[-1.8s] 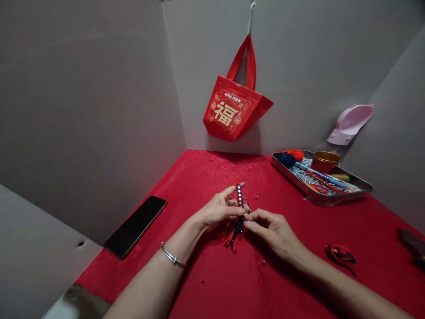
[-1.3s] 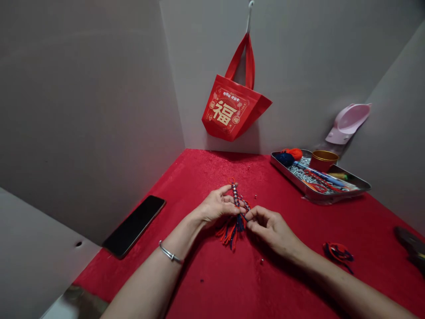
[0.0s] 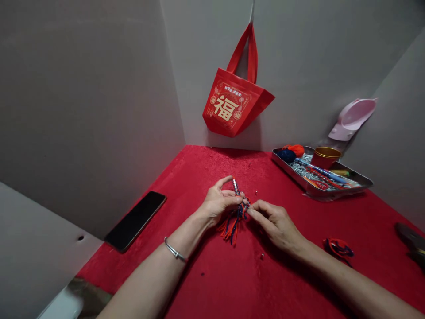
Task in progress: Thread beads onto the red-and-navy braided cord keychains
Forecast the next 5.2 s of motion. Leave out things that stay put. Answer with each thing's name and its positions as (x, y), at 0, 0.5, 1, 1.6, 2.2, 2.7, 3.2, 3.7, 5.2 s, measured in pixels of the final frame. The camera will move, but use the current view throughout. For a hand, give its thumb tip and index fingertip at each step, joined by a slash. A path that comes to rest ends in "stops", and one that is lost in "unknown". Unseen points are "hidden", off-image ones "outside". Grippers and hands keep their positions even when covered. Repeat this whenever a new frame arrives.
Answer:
beaded red-and-navy keychain with red cord loop: (238, 195) (234, 188) (242, 193) (242, 192) (238, 189) (253, 178) (243, 180) (234, 175) (232, 186)
left hand: (245, 199)/(233, 178) (242, 193)/(228, 171) (250, 200)/(237, 174) (251, 199)/(237, 175) (245, 195)/(232, 173) (264, 187)/(248, 162) (251, 192)/(240, 160) (242, 185)/(229, 155) (242, 192)/(228, 172)
right hand: (250, 211)/(250, 219) (250, 207)/(247, 204) (248, 206)/(250, 215) (247, 208)/(249, 217) (262, 199)/(257, 194) (261, 196)/(263, 204) (254, 201)/(254, 208) (243, 194)/(250, 203) (243, 207)/(241, 210)

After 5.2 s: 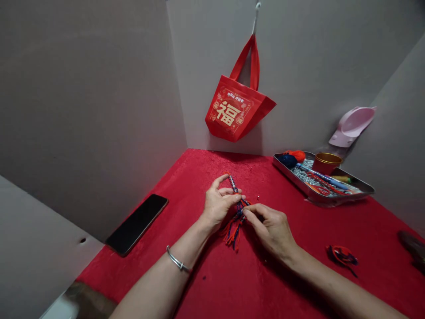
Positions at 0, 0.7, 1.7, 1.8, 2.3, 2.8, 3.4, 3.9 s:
right hand: (247, 211)/(244, 214) (246, 215)/(246, 224) (246, 210)/(247, 223) (245, 212)/(246, 224) (246, 213)/(246, 213) (247, 214)/(251, 222) (253, 211)/(251, 213) (252, 208)/(251, 218)

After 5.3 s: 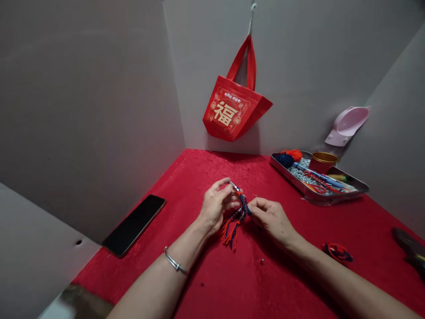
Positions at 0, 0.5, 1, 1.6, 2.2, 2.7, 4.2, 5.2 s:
left hand: (233, 185)/(231, 180) (243, 200)/(231, 179) (239, 195)/(230, 179) (237, 194)/(233, 181) (241, 194)/(237, 179) (243, 196)/(240, 182) (247, 203)/(243, 190) (249, 205)/(244, 190)
right hand: (246, 205)/(251, 215) (245, 209)/(247, 218) (248, 211)/(246, 212) (245, 214)/(246, 218) (254, 204)/(249, 203) (249, 209)/(244, 207) (252, 207)/(250, 212) (252, 205)/(250, 210)

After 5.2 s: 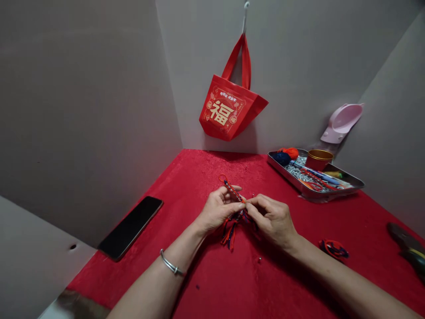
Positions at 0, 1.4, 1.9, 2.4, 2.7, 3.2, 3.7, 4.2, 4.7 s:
beaded red-and-navy keychain with red cord loop: (236, 195) (238, 192) (235, 197) (220, 203) (221, 201) hidden hidden hidden hidden
beaded red-and-navy keychain with metal ring: hidden hidden hidden (246, 210) (245, 206) (236, 193) (233, 192) (231, 191) (231, 194)
left hand: (245, 204)/(241, 189) (238, 194)/(244, 191) (239, 193)/(242, 195) (226, 192)/(227, 195) (223, 206)/(219, 211) (244, 196)/(242, 208) (240, 196)/(245, 195) (238, 193)/(238, 189) (242, 200)/(239, 191)
right hand: (248, 204)/(247, 210) (242, 203)/(239, 207) (239, 206)/(239, 216) (252, 199)/(251, 204) (251, 214)/(256, 219) (244, 205)/(244, 212) (245, 204)/(243, 213) (247, 204)/(243, 212) (245, 208)/(245, 212)

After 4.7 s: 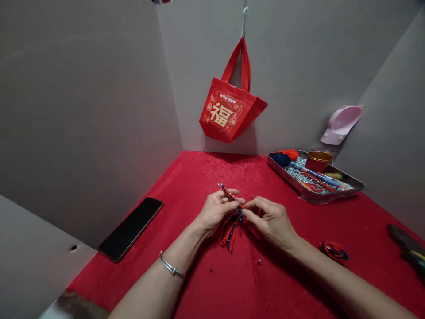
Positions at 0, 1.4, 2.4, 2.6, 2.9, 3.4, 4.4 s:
right hand: (244, 210)/(245, 213) (244, 208)/(246, 217) (243, 211)/(240, 215) (244, 211)/(242, 217) (245, 209)/(250, 222) (245, 210)/(249, 217) (240, 211)/(245, 219)

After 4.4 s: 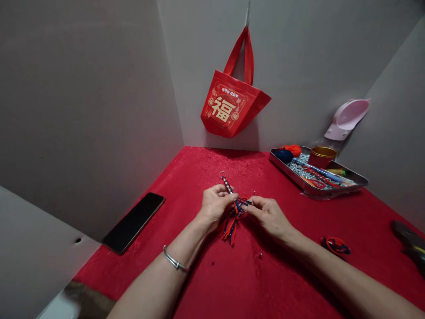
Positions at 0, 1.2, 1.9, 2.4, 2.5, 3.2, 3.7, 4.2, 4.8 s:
right hand: (241, 206)/(247, 214) (244, 203)/(245, 207) (238, 206)/(243, 215) (244, 203)/(246, 209) (244, 203)/(246, 210) (246, 207)/(252, 214) (247, 203)/(246, 209) (244, 207)/(245, 215) (252, 196)/(249, 198)

